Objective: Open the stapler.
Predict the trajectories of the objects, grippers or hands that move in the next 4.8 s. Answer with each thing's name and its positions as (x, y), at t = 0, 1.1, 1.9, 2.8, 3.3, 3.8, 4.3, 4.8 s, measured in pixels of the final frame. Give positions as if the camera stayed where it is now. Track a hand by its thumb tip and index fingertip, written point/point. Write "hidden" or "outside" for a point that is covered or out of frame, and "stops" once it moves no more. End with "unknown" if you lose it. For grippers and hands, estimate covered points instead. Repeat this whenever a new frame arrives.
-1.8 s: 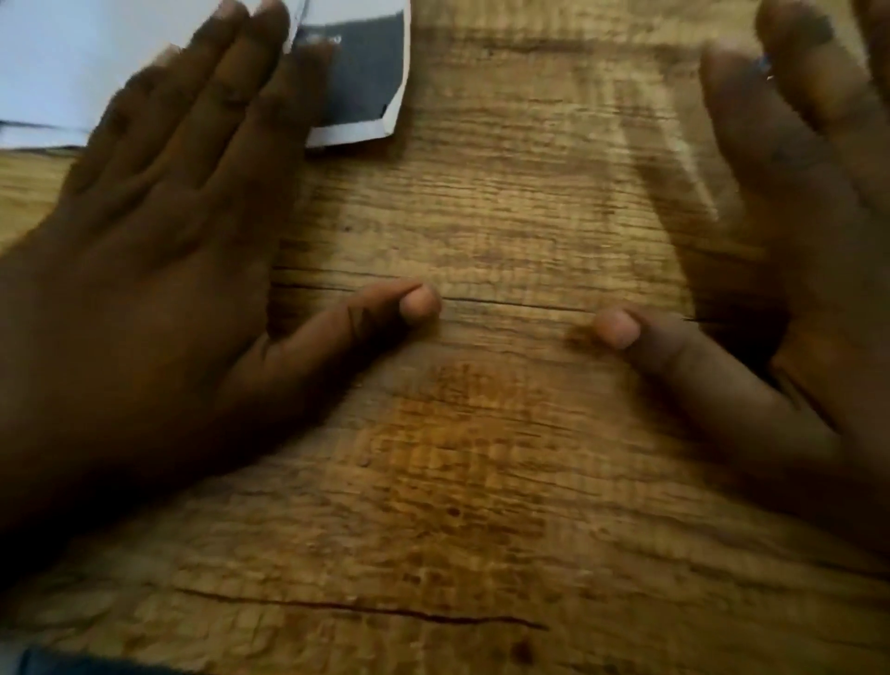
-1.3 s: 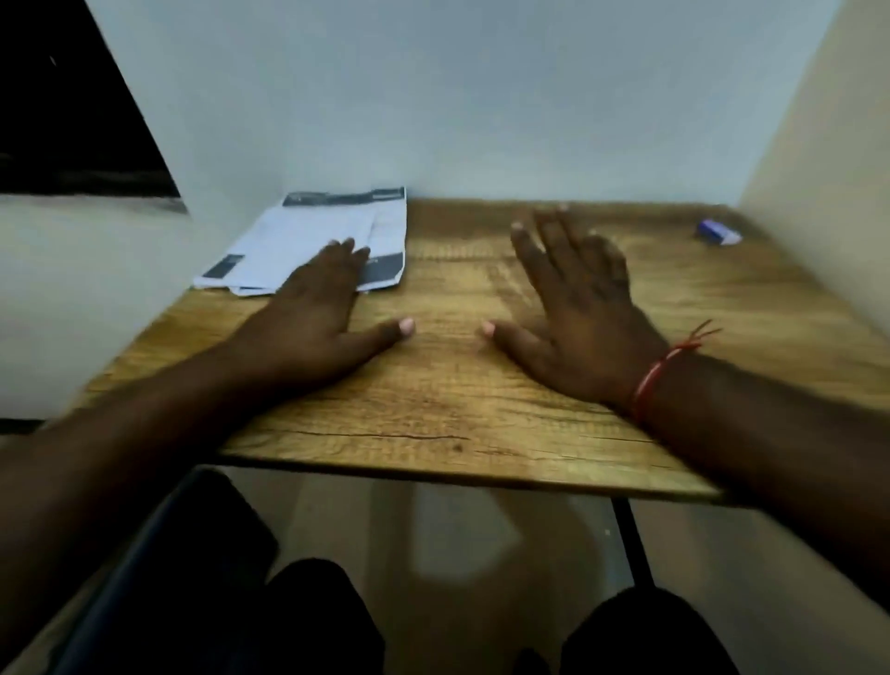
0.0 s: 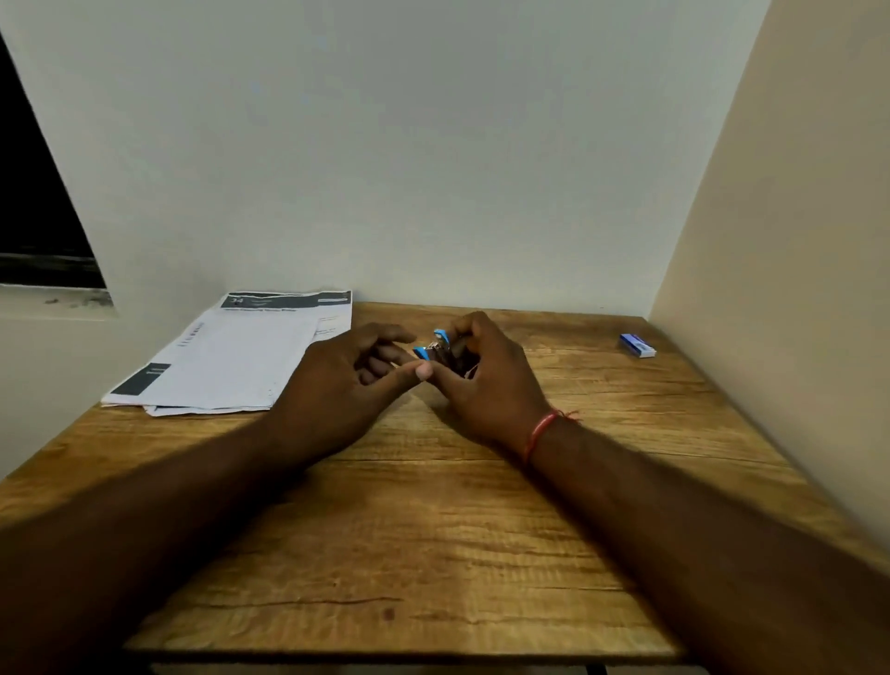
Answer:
small metal stapler with blue tips: (435, 348) (422, 373) (421, 396) (436, 392) stops
left hand: (425, 364)/(414, 338) (373, 338)/(379, 333) (417, 363)/(416, 343) (404, 370)/(387, 356) (416, 413)/(405, 387) (427, 407)/(445, 353) (430, 409)/(436, 377) (422, 409)/(413, 393)
right hand: (414, 362)/(443, 340) (460, 355)/(466, 347) (420, 364)/(420, 353) (464, 348)/(455, 348) (469, 354)/(460, 352) (461, 360)/(451, 360) stops

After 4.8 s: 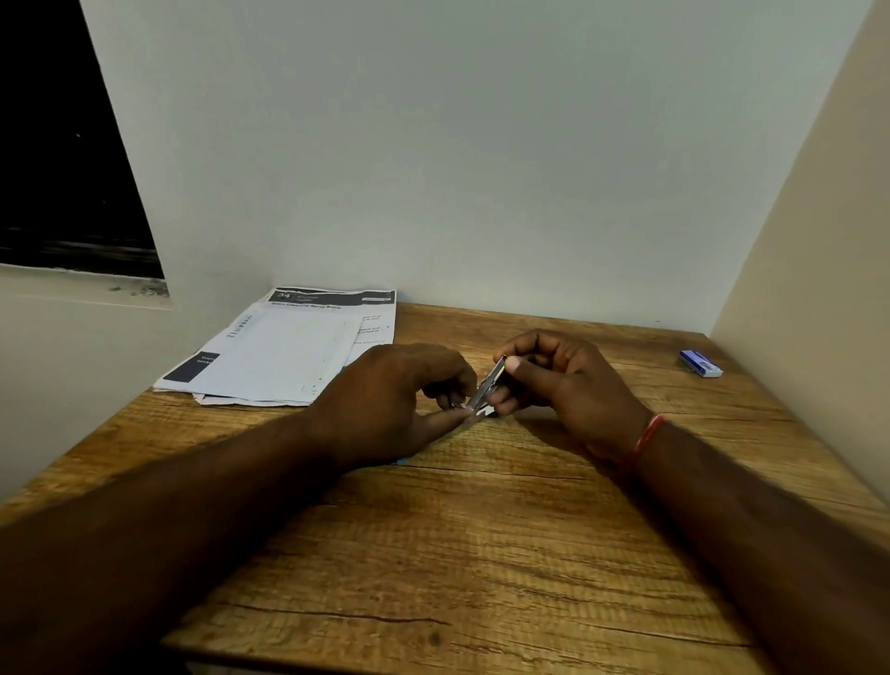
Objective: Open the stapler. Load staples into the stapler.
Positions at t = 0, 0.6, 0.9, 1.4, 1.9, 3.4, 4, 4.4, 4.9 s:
small metal stapler with blue tips: (480, 398) (460, 416) (462, 410) (451, 392) (465, 371) (462, 396) (458, 407) (463, 405) (467, 406)
short piece of staples: hidden hidden hidden hidden hidden (470, 424) (467, 421) (561, 396) (670, 368)
left hand: (469, 416)/(462, 400) (462, 400)/(455, 401) (461, 380)/(452, 396) (449, 335)/(455, 369) (465, 393)/(455, 382) (443, 380)/(442, 399) (446, 386)/(445, 397) stops
right hand: (513, 365)/(503, 366) (499, 384)/(502, 391) (501, 382)/(504, 385) (502, 368)/(503, 356) (508, 379)/(512, 361) (523, 382)/(519, 379) (466, 424)/(465, 411) (551, 347)/(553, 345) (676, 362)/(680, 359)

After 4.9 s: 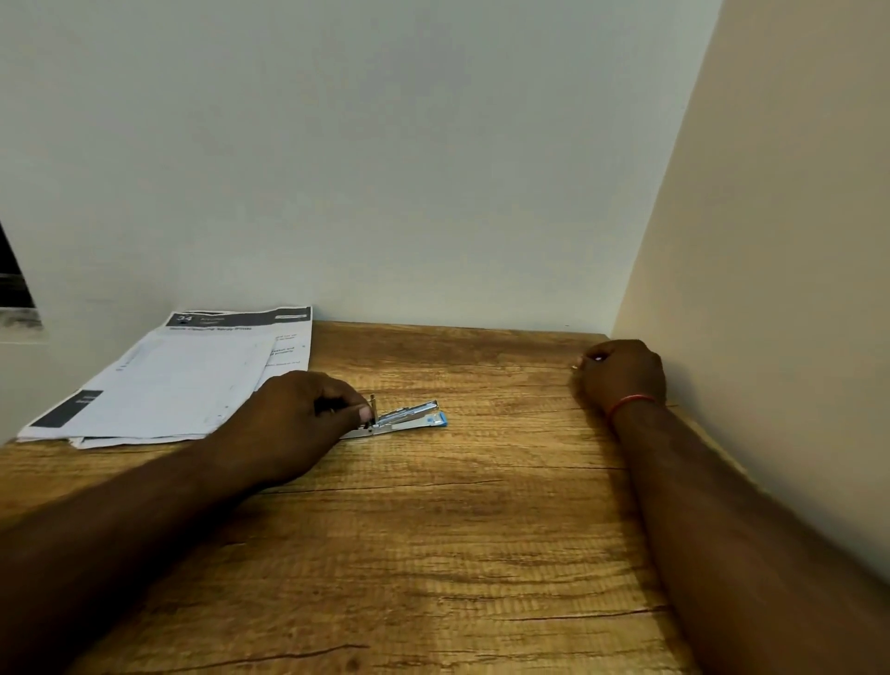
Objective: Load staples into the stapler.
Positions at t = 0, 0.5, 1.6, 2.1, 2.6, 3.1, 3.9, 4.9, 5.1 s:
small blue staple box: (599, 358) (596, 355) (390, 391) (391, 395) (382, 415) (368, 469) stops
silver strip of staples: hidden hidden hidden hidden hidden hidden hidden (390, 397) (380, 381)
left hand: (369, 405)/(367, 419) (355, 435)/(377, 410) (365, 370)/(351, 390) (369, 381)/(369, 394) (381, 440)/(380, 402) (365, 490)/(364, 450) (364, 491)/(361, 452) (375, 405)/(373, 400) (370, 373)/(366, 377)
right hand: (582, 361)/(585, 358) (588, 360)/(617, 365) (408, 406)/(408, 385) (401, 409)/(402, 380) (400, 436)/(393, 378) (411, 460)/(408, 443) (413, 454)/(414, 461) (400, 394)/(395, 409) (408, 377)/(397, 349)

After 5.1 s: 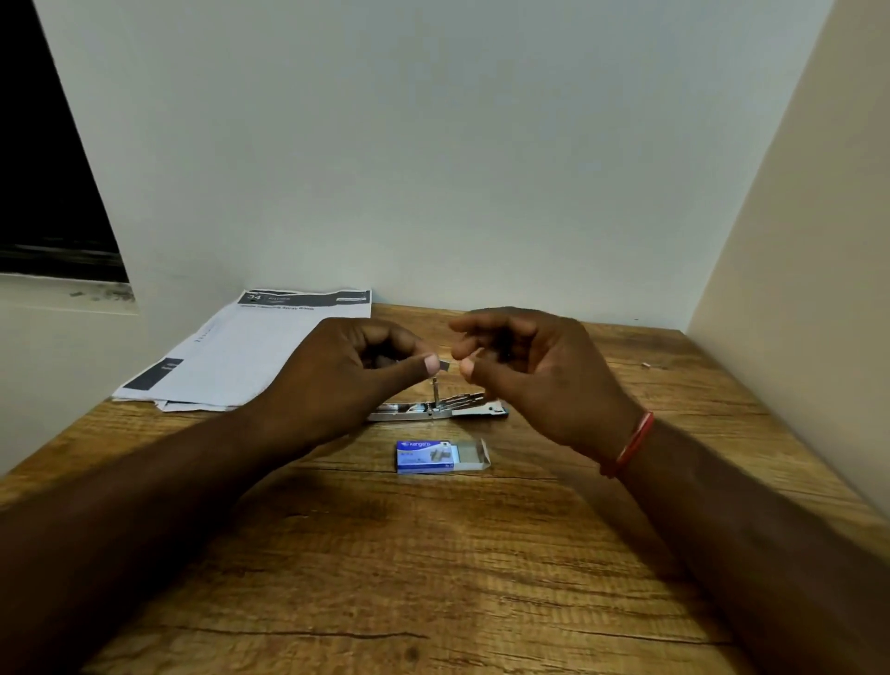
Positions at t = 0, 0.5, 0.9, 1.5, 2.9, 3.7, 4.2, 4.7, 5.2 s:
small metal stapler with blue tips: (439, 409) (439, 409) (439, 409) (442, 408) (451, 409) (453, 411) (461, 412) (446, 410) (431, 403)
silver strip of staples: (444, 366) (448, 365) (463, 391) (460, 399) hidden hidden hidden hidden hidden
left hand: (435, 357)/(429, 360) (431, 352)/(427, 382) (433, 380)/(430, 365) (433, 400)/(436, 378) (433, 409)/(441, 381) (445, 395)/(448, 383) (453, 408)/(470, 398) (447, 415)/(457, 385) (403, 420)/(399, 402)
right hand: (472, 363)/(461, 334) (459, 369)/(449, 349) (470, 388)/(465, 388) (465, 394)/(463, 392) (494, 403)/(473, 396) (498, 405)/(485, 401) (482, 414)/(472, 368) (482, 412)/(470, 385) (487, 400)/(485, 390)

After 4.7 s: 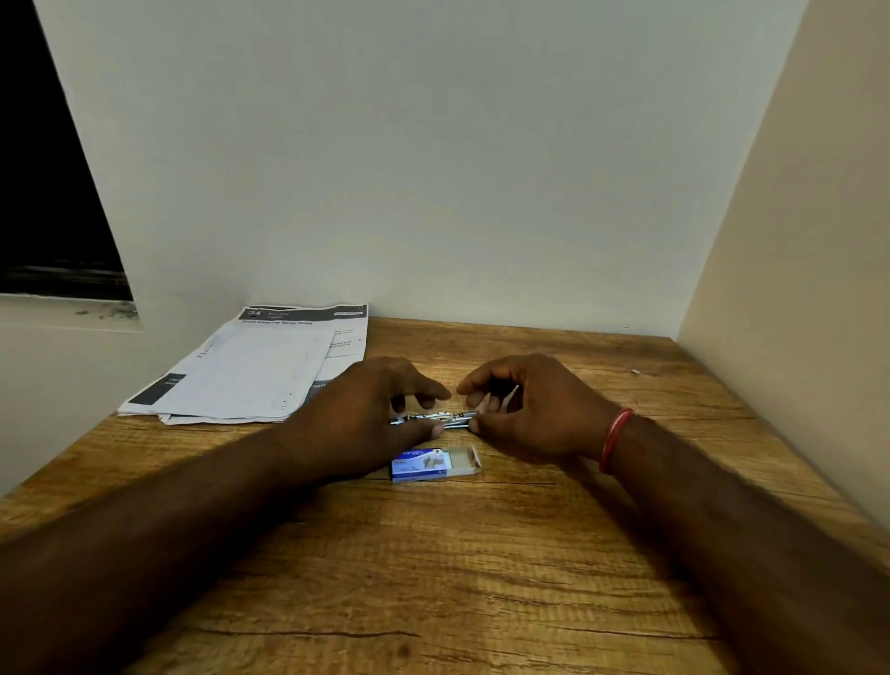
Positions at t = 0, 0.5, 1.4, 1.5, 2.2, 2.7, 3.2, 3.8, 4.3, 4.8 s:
small metal stapler with blue tips: (439, 419) (425, 412) (443, 394) (442, 391) (434, 388) (448, 396) (433, 402) stops
left hand: (441, 423)/(450, 394) (399, 429)/(395, 412) (398, 395)/(386, 393) (405, 384)/(398, 378) (429, 411)/(430, 386) (439, 391)/(431, 383) (422, 409)/(400, 402) (419, 480)/(406, 439) (423, 473)/(407, 443) (430, 468)/(408, 443)
right hand: (475, 420)/(463, 394) (480, 408)/(478, 398) (494, 367)/(490, 352) (485, 367)/(482, 348) (449, 397)/(439, 370) (452, 379)/(447, 340) (465, 411)/(458, 400) (482, 472)/(460, 434) (463, 457)/(456, 437) (458, 460)/(444, 425)

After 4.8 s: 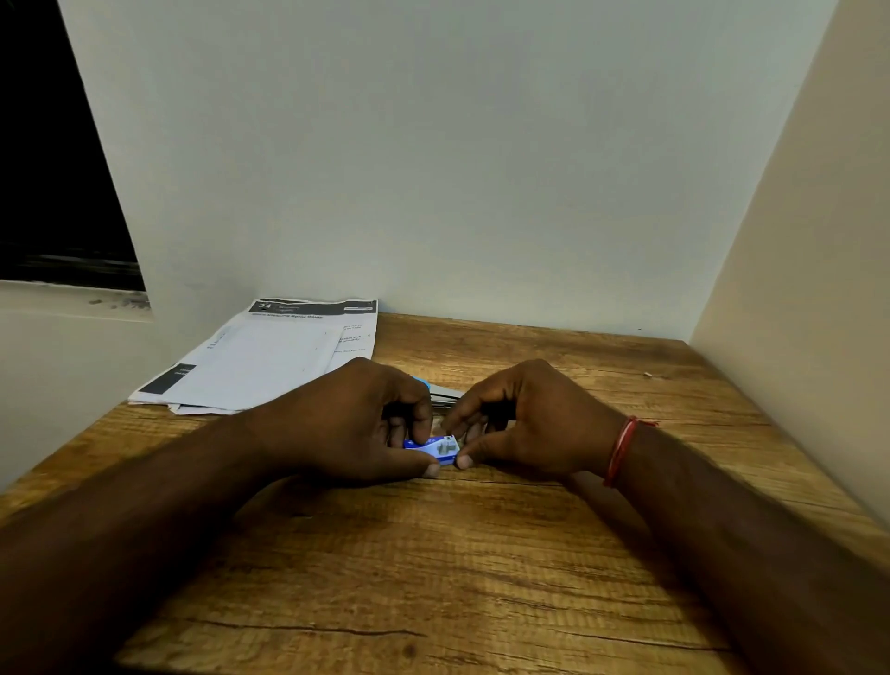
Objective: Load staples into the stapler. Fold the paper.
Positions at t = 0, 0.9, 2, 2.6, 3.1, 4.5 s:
small metal stapler with blue tips: (442, 397) (442, 397) (428, 405) (481, 390) (499, 403) (499, 403)
small blue staple box: (434, 450) (562, 395) (578, 387) hidden hidden hidden
white sheet of paper: (260, 360) (260, 360) (268, 355) (267, 358) (250, 354) (433, 329)
left hand: (438, 466)/(416, 440) (432, 438)/(409, 412) (322, 369)/(224, 351) (319, 370)/(224, 359) (265, 363)/(194, 356) (374, 305)/(368, 323)
right hand: (466, 459)/(452, 424) (555, 414)/(578, 396) (452, 415)/(445, 377) (497, 391)/(496, 365) (488, 387)/(504, 350) (503, 338)/(507, 325)

